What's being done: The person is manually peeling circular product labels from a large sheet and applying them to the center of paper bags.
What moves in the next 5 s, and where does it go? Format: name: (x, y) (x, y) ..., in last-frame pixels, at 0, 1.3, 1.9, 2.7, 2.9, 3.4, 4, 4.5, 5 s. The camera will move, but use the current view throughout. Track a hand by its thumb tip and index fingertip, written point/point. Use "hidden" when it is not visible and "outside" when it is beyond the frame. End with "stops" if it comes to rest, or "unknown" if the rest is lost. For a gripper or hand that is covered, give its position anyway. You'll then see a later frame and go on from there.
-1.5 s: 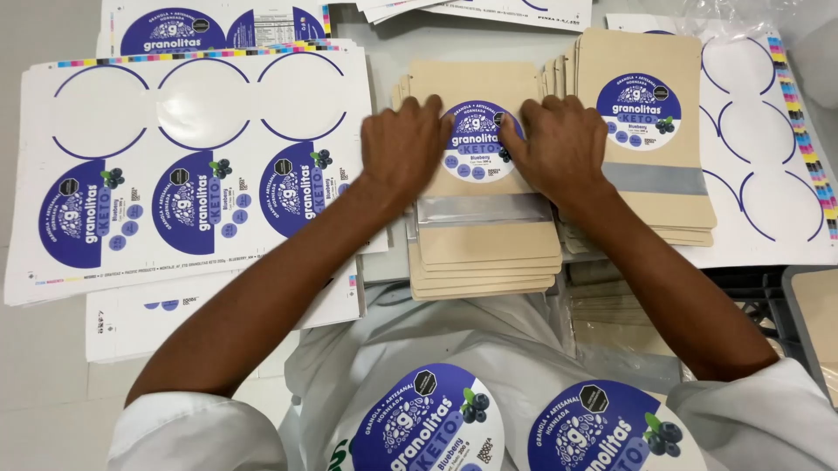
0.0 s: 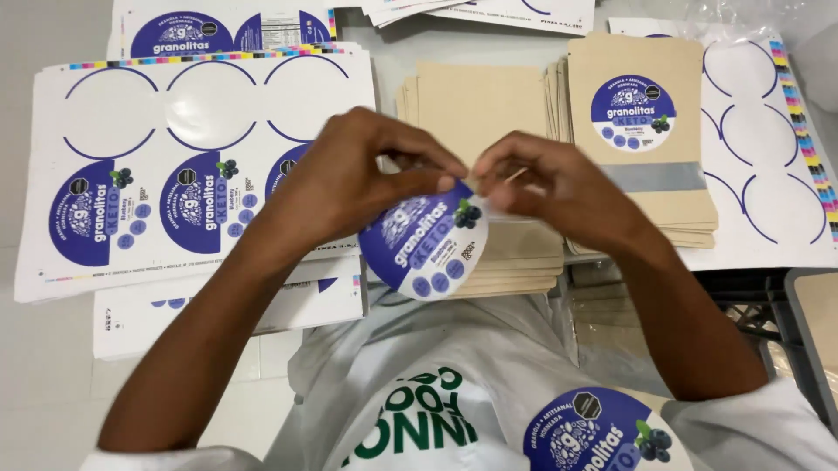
kraft paper bag: (482, 131) (482, 131) (510, 127) (622, 128) (622, 128) (622, 128) (622, 128) (622, 128) hidden
kraft paper bag: hidden hidden hidden (464, 155) (464, 155) (464, 155) (464, 155) (473, 169) (619, 145)
round purple label: (423, 235) (473, 139) (509, 111) (614, 111) (614, 111) (614, 111) (614, 111) (614, 111) hidden
round purple label: (605, 438) (605, 438) (605, 438) (664, 300) (546, 191) (481, 151) (469, 151) (475, 153) (595, 136)
left hand: (456, 184)/(466, 170) (443, 103)/(419, 79) (434, 47)/(408, 23) (508, 401)/(532, 391) (467, 155)/(485, 193) (441, 125)/(431, 131) (437, 110)/(427, 81) (456, 91)/(446, 61) (371, 262)/(363, 207)
right hand: (489, 196)/(480, 183) (458, 159)/(463, 106) (565, 131)/(582, 140) (701, 249)/(707, 274) (588, 164)/(586, 174) (515, 127)/(524, 142) (460, 234)/(445, 182) (541, 175)/(582, 117) (692, 119)/(730, 94)

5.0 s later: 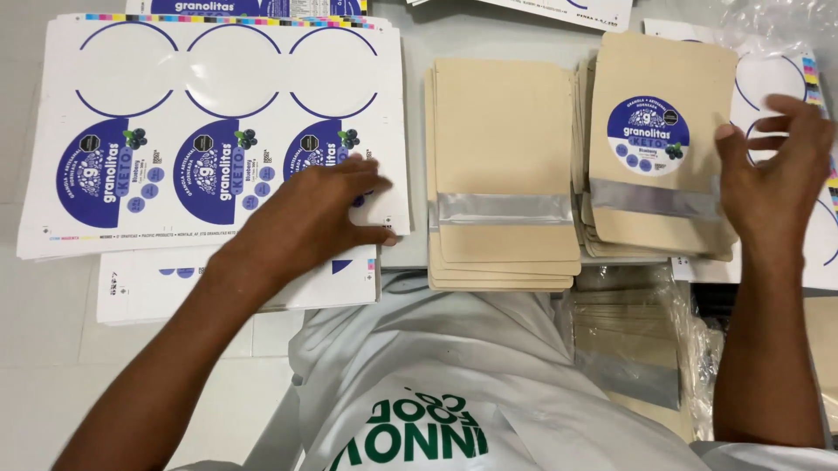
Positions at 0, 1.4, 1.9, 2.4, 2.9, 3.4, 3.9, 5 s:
round purple label: (113, 173) (317, 246) (349, 233) (389, 245) (419, 205) (415, 182) (410, 10) (515, 136)
round purple label: (225, 173) (416, 200) (449, 197) (451, 167) (450, 406) stops
round purple label: (321, 154) (625, 242) (657, 433) stops
white label sheet: (220, 133) (386, 142) (442, 147) (464, 134) (486, 138) (490, 118) (552, 14) outside
left hand: (389, 243)/(385, 187) (592, 336)/(624, 293) (488, 244)/(467, 200) (414, 156)/(424, 165) outside/(473, 448) (445, 216)/(439, 188) outside/(376, 7) (501, 112)/(454, 114)
right hand: (727, 125)/(770, 102) (617, 208)/(584, 192) (504, 232)/(495, 235) (520, 212)/(504, 203) (573, 187)/(560, 189) (461, 209)/(457, 204) (582, 53)/(584, 103) (534, 122)/(525, 142)

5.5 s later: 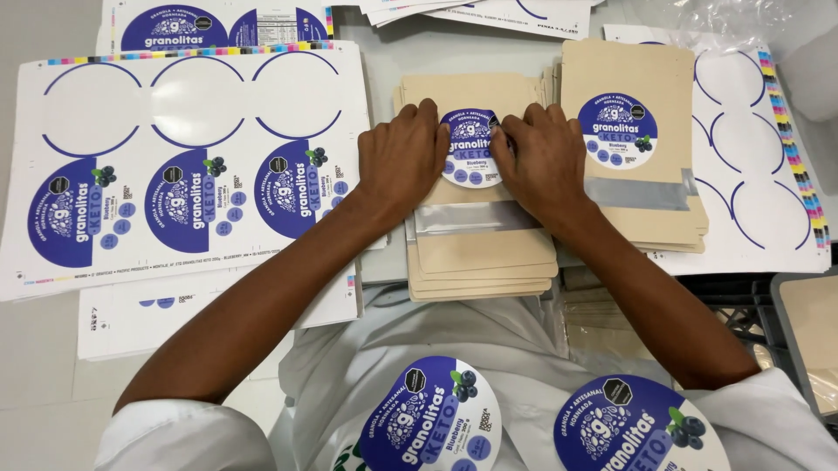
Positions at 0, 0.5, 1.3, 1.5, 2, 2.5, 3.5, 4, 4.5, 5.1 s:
kraft paper bag: (479, 173) (479, 173) (638, 145) (639, 149) (639, 149) (639, 149) (639, 149) hidden hidden hidden
kraft paper bag: hidden hidden (472, 168) (472, 168) (472, 168) (472, 168) (564, 117) (630, 138) stops
round purple label: (471, 148) (471, 147) (626, 141) (631, 142) (631, 142) (631, 142) hidden hidden hidden hidden
round purple label: (432, 421) (432, 421) (432, 421) (431, 429) (488, 171) (471, 145) (556, 99) (608, 126) stops
round purple label: (635, 432) (635, 432) (635, 432) (635, 432) (635, 432) (635, 432) (635, 432) (625, 433) (508, 180) (470, 160)
left hand: (441, 124)/(429, 133) (432, 108)/(407, 86) (401, 333)/(422, 339) (385, 413)/(398, 425) (454, 140)/(441, 172) (441, 123)/(430, 130) (450, 89)/(431, 34) (516, 403)/(547, 411) (480, 142)/(457, 158) (434, 128)/(421, 117)
right hand: (497, 128)/(508, 145) (436, 212)/(421, 156) (685, 114)/(699, 97) (428, 357)/(478, 363) (513, 134)/(516, 150) (506, 125)/(509, 139) (616, 153)/(621, 142) (603, 394)/(609, 408) (531, 149)/(536, 164) (502, 128)/(526, 136)

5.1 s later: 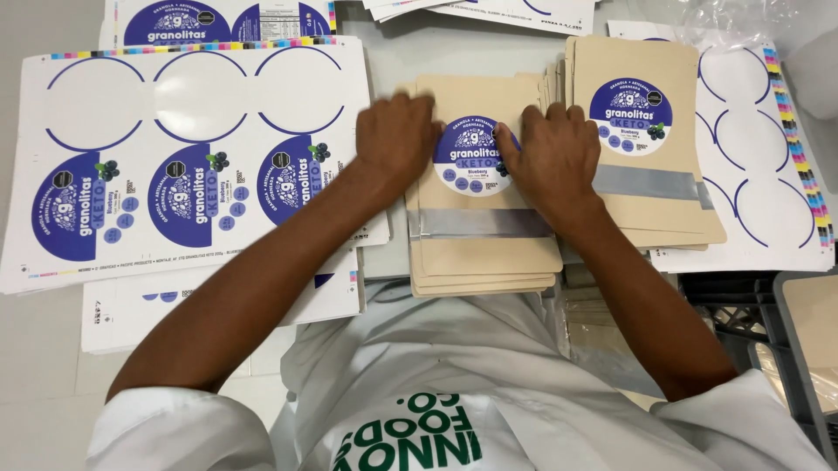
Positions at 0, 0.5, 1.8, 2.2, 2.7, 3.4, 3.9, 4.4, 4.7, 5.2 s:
kraft paper bag: (479, 175) (493, 169) (660, 154) stops
round purple label: (474, 157) (483, 152) (658, 134) stops
round purple label: (86, 205) (86, 205) (214, 236) (209, 257) (297, 218) (335, 218) (374, 198) (378, 154) (342, 88) (289, 71)
round purple label: (199, 195) (199, 195) (322, 233) (350, 222) (398, 178) (387, 141) (438, 435) stops
round purple label: (296, 181) (296, 181) (414, 217) (331, 126) (596, 426) stops
white label sheet: (194, 161) (194, 161) (315, 190) (354, 159) (402, 151) (430, 117) (453, 138) (525, 96) (456, 48) outside
left hand: (438, 125)/(425, 114) (451, 87)/(439, 73) (449, 250)/(448, 231) (350, 164)/(363, 185) (441, 250)/(427, 186) (331, 142)/(339, 144) (381, 369)/(416, 300) (397, 209)/(402, 174) (287, 84)/(307, 82) (251, 68)/(274, 72)
right hand: (506, 125)/(530, 133) (502, 216)/(533, 148) (455, 243)/(448, 228) (506, 221)/(500, 211) (611, 170)/(556, 152) (468, 204)/(458, 188) (541, 181)/(527, 183) (427, 202)/(418, 193) (497, 104)/(503, 124) outside

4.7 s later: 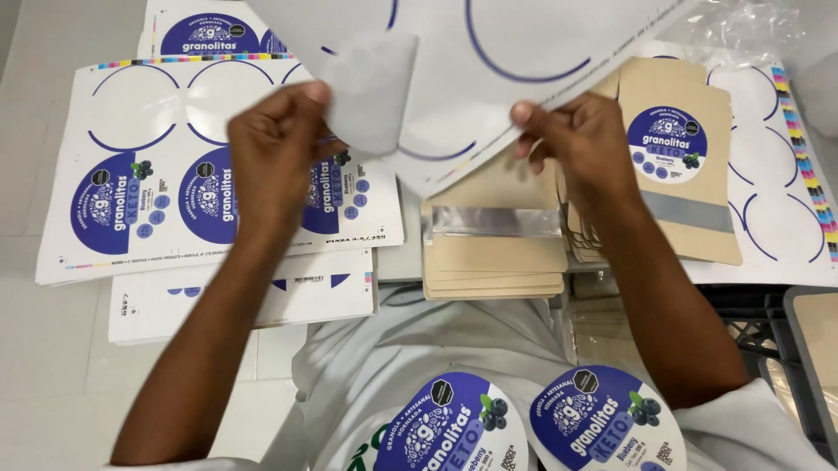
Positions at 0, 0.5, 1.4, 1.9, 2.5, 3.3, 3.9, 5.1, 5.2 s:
kraft paper bag: (492, 196) (492, 196) (492, 196) (492, 196) (519, 150) (665, 141) stops
kraft paper bag: hidden hidden hidden hidden hidden (490, 140) (490, 140) (502, 162) (512, 156)
round purple label: (369, 94) (324, 78) (501, 157) (492, 160) (515, 140) (665, 123) stops
round purple label: (453, 429) (453, 429) (453, 429) (453, 429) (453, 429) (493, 358) (491, 157) (495, 148) (505, 144)
white label sheet: (478, 59) (446, 7) (509, 30) stops
left hand: (321, 88)/(337, 88) (290, 73)/(309, 78) (472, 136)/(460, 158) (462, 126)/(434, 88) (461, 81)/(431, 56) (496, 279)/(513, 263) (457, 146)/(442, 163) (442, 83)/(419, 62) (446, 90)/(420, 53)
right hand: (514, 113)/(519, 131) outside (536, 135)/(536, 145) (525, 137)/(550, 134) (560, 174)/(567, 166) (558, 211)/(495, 221) (515, 151)/(521, 160) (544, 192)/(573, 162) (569, 187)/(576, 174)

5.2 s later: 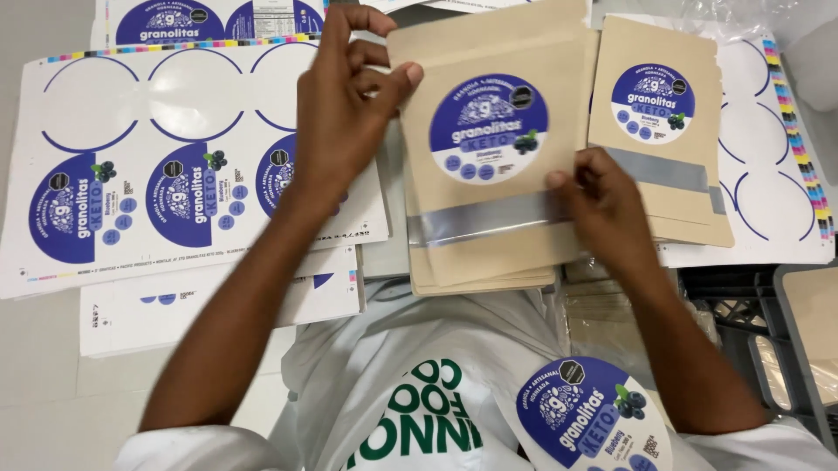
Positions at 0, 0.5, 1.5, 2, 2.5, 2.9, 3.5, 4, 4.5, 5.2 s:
kraft paper bag: (495, 144) (651, 121) (651, 121) (651, 121) hidden hidden hidden hidden hidden hidden
kraft paper bag: hidden (470, 177) (470, 177) (470, 177) (641, 113) (653, 129) stops
round purple label: (488, 131) (647, 103) (647, 103) (647, 103) hidden hidden hidden hidden hidden hidden
round purple label: (589, 419) (626, 328) (466, 157) (462, 155) (636, 91) (649, 108) stops
round purple label: (281, 177) (281, 177) (281, 177) (281, 177) (281, 177) (296, 172) (422, 181) (603, 419) (593, 417) (593, 417)
round purple label: (196, 194) (196, 194) (196, 194) (196, 194) (196, 194) (202, 195) (321, 214) (373, 185) (392, 182) (442, 442)
white label sheet: (191, 160) (191, 160) (191, 160) (191, 160) (191, 160) (197, 161) (330, 169) (365, 154) (408, 148) (426, 127)
left hand: (422, 75)/(391, 35) (581, 276)/(585, 277) (438, 146)/(423, 145) (425, 119)/(407, 84) (383, 244)/(374, 164) (358, 203)/(355, 191) (421, 191)/(427, 189) outside (419, 210)/(419, 193) (354, 429)/(401, 369)
right hand: (556, 174)/(564, 159) (709, 123)/(718, 113) (502, 148)/(509, 158) (439, 252)/(428, 188) (693, 135)/(691, 132) (611, 132)/(592, 148) (473, 219)/(459, 209) (522, 198)/(512, 186) (429, 202)/(433, 190) (497, 175)/(499, 156)

